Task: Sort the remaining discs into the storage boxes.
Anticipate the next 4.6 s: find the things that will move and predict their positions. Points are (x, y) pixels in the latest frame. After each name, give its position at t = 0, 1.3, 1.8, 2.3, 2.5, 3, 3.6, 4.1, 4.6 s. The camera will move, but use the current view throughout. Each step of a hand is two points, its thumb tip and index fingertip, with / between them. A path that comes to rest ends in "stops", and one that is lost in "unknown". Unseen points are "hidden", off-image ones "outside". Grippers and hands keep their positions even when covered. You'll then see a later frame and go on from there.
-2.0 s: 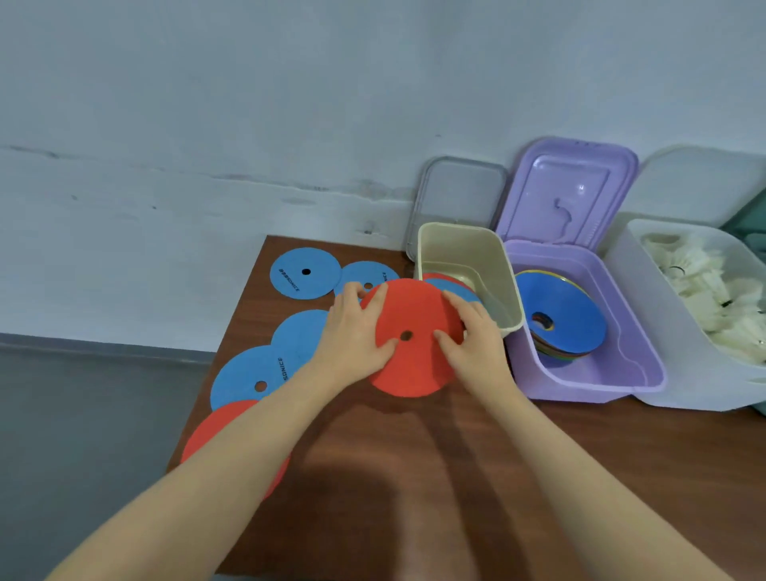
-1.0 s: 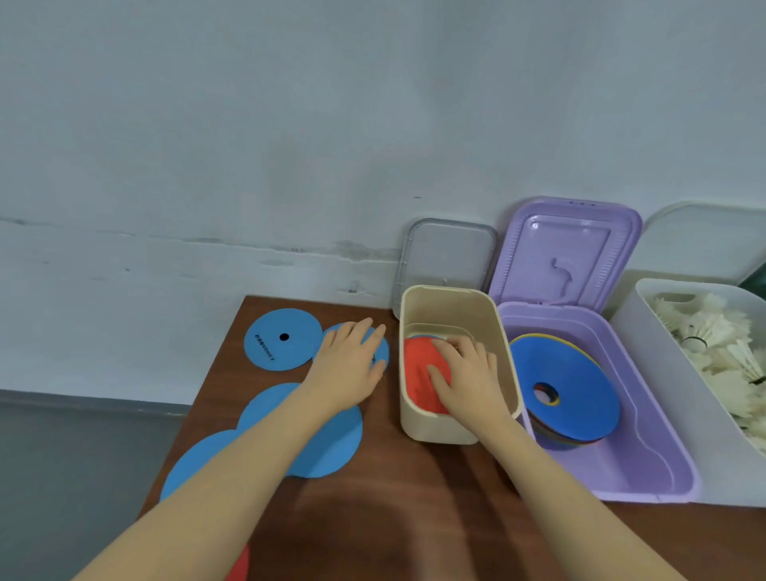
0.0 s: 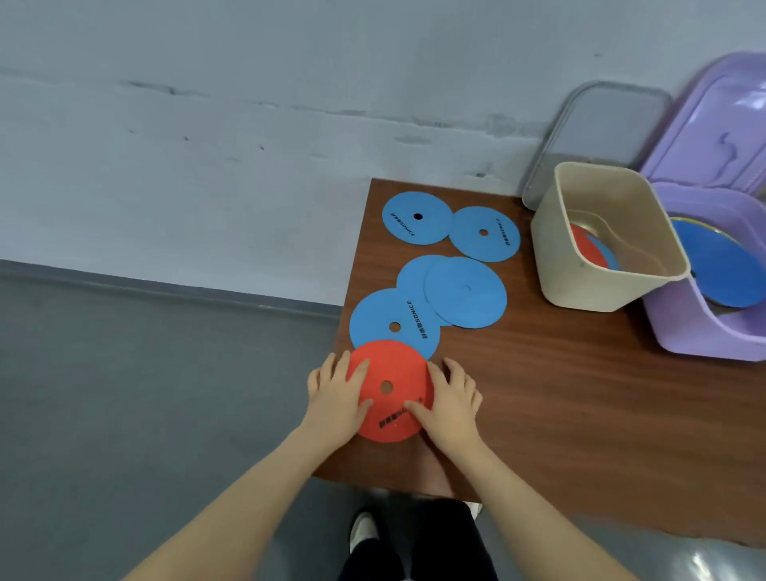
red flat disc with lettering: (388, 389) (404, 346) (432, 323) (448, 313) (438, 314) (433, 322) (446, 347) (471, 319) (615, 207)
blue flat disc: (466, 291) (466, 291) (466, 291) (477, 269) (458, 267) (436, 269) (448, 290) (484, 257) (636, 135)
left hand: (373, 394)/(365, 351) (412, 328)/(387, 301) (422, 309)/(414, 271) (438, 290)/(412, 266) (429, 291)/(411, 267) (428, 304)/(417, 268) (438, 337)/(421, 286) (460, 297)/(454, 237) (608, 182)/(609, 115)
right hand: (405, 398)/(428, 357) (431, 332)/(447, 301) (477, 309)/(480, 288) (473, 296)/(501, 274) (459, 293)/(489, 268) (447, 299)/(473, 269) (465, 333)/(492, 290) (512, 304)/(540, 258) (679, 183)/(714, 130)

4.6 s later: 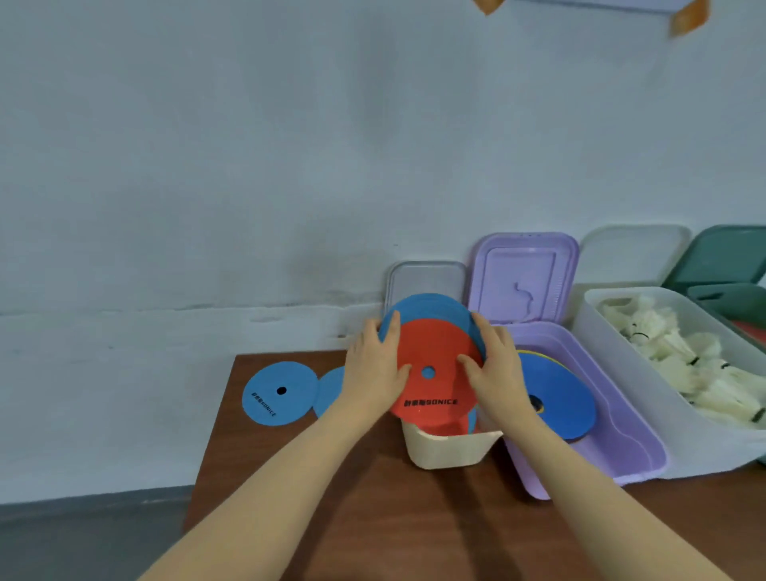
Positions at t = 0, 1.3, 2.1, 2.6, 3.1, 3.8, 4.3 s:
red flat disc with lettering: (431, 373) (435, 403) stops
blue flat disc: (431, 308) (449, 366) (449, 366) (449, 366) (449, 366) hidden hidden
blue flat disc with lettering: (280, 393) (296, 385) (314, 411) (319, 409) (312, 441) (426, 361) (457, 398)
blue flat disc with lettering: (329, 392) (337, 389) (320, 369) (325, 368) (319, 393) hidden hidden
left hand: (409, 359)/(392, 305) (288, 375)/(281, 352) (290, 408)/(283, 381) (298, 415)/(289, 381) (284, 433)/(283, 396) (402, 360)/(386, 326) (434, 370)/(417, 343)
right hand: (463, 354)/(472, 309) (332, 368)/(337, 343) (313, 397)/(326, 381) (329, 407)/(347, 377) (329, 434)/(339, 399) (453, 357)/(457, 321) (480, 368)/(482, 348)

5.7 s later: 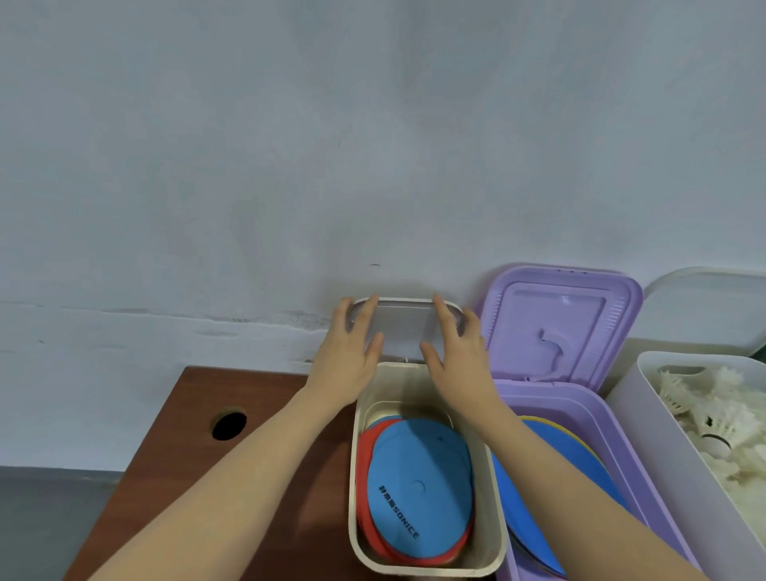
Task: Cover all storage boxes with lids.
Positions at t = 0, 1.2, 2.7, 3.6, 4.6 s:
small light gray lid: (402, 329) (425, 454) (418, 465) (389, 463) (391, 477)
left hand: (381, 331)/(374, 291) (412, 564)/(386, 525) (396, 536)/(378, 507) (372, 470)/(358, 419) (378, 485)/(364, 429)
right hand: (426, 340)/(437, 294) (468, 552)/(460, 507) (475, 555)/(472, 516) (443, 482)/(449, 452) (447, 505)/(450, 457)

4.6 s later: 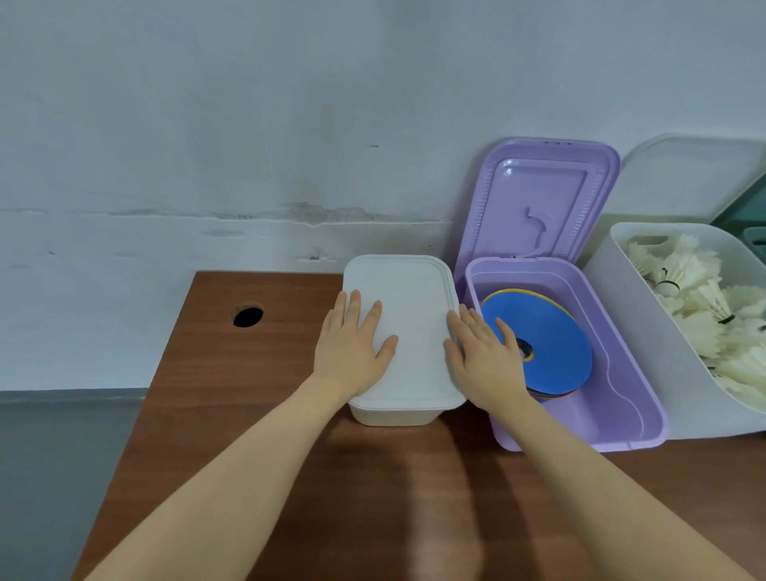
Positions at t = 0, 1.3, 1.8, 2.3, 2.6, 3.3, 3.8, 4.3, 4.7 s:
purple lid with handle: (539, 204) (536, 199) (577, 199) (577, 301) (571, 342) (565, 350) (549, 347) (559, 335) (546, 350)
left hand: (392, 333)/(376, 295) (524, 176)/(495, 136) (559, 175)/(525, 136) (592, 360)/(548, 313) (596, 441)/(533, 392) (587, 460)/(550, 412) (557, 459)/(539, 393) (562, 441)/(551, 396) (547, 458)/(539, 413)
right hand: (451, 339)/(451, 313) (571, 200)/(604, 155) (652, 190)/(678, 137) (666, 346)/(644, 316) (667, 424)/(646, 396) (646, 443)/(643, 413) (619, 446)/(618, 414) (635, 442)/(638, 411) (618, 452)/(620, 424)

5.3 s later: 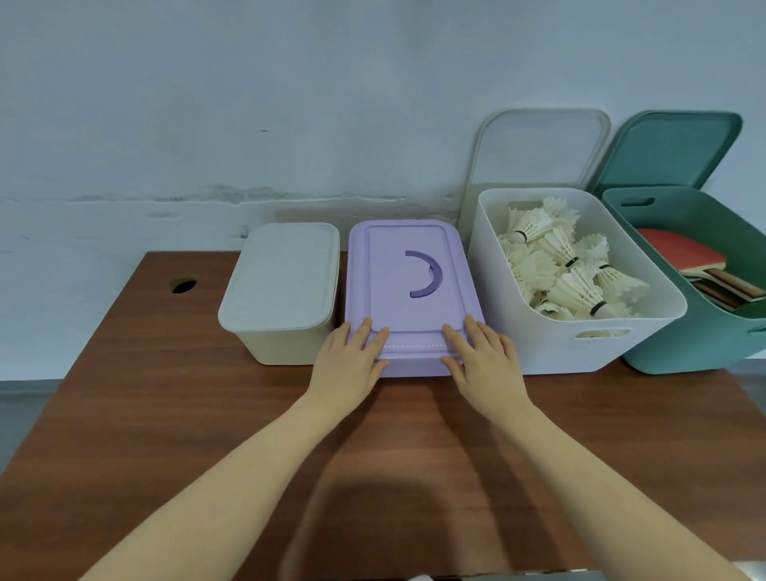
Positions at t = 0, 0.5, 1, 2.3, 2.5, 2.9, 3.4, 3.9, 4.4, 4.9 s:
large white lid: (537, 151) (537, 151) (545, 147) (621, 105) (627, 146) (604, 224) (596, 246) (593, 250) (598, 251) (585, 251)
left hand: (378, 374)/(377, 340) (426, 258)/(421, 225) (529, 157)/(509, 118) (603, 81)/(570, 38) (607, 146)/(566, 131) (598, 271)/(551, 258) (598, 306)/(545, 299) (584, 322)/(545, 307) (582, 321)/(545, 312) (555, 264)/(536, 237)
right hand: (450, 354)/(452, 335) (482, 271)/(485, 258) (600, 151)/(614, 121) (691, 89)/(732, 36) (708, 150)/(724, 121) (678, 269)/(672, 252) (678, 305)/(656, 297) (666, 318)/(656, 305) (663, 310)/(656, 311) (610, 259)/(603, 239)

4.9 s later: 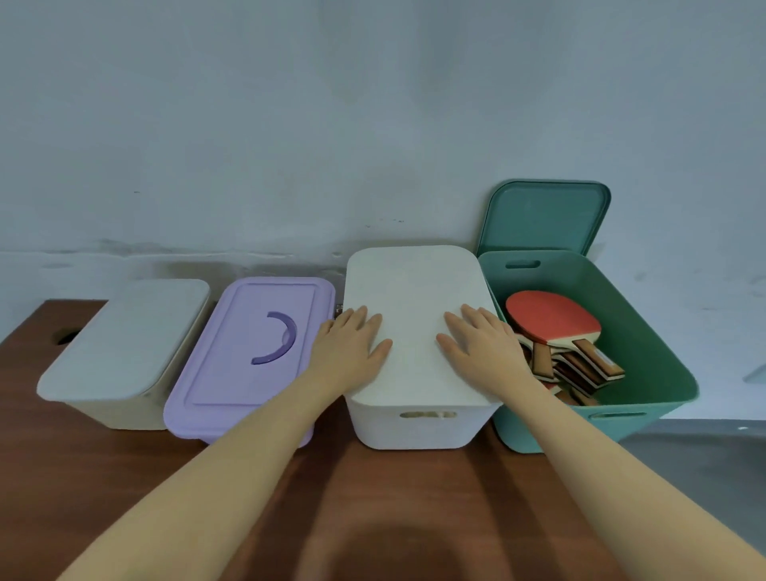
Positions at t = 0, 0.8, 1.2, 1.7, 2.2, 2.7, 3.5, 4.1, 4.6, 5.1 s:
large white lid: (419, 323) (411, 334) (405, 338) (404, 326) stops
green lid: (545, 217) (545, 217) (545, 217) (545, 217) (545, 217) (549, 212) (612, 188) (600, 310) (591, 325) (587, 326)
left hand: (386, 336)/(378, 306) (384, 285)/(373, 261) (376, 287)/(364, 263) (384, 273)/(376, 251) (507, 232)/(492, 204) (530, 214)/(511, 178) (582, 177)/(561, 139) (609, 362)/(550, 350) (575, 406)/(556, 382) (579, 413)/(561, 399)
right hand: (442, 333)/(448, 309) (428, 285)/(441, 260) (417, 286)/(435, 260) (435, 281)/(444, 260) (561, 240)/(569, 210) (581, 223)/(608, 182) (661, 188)/(720, 124) (672, 371)/(666, 346) (665, 403)/(657, 388) (664, 407)/(654, 394)

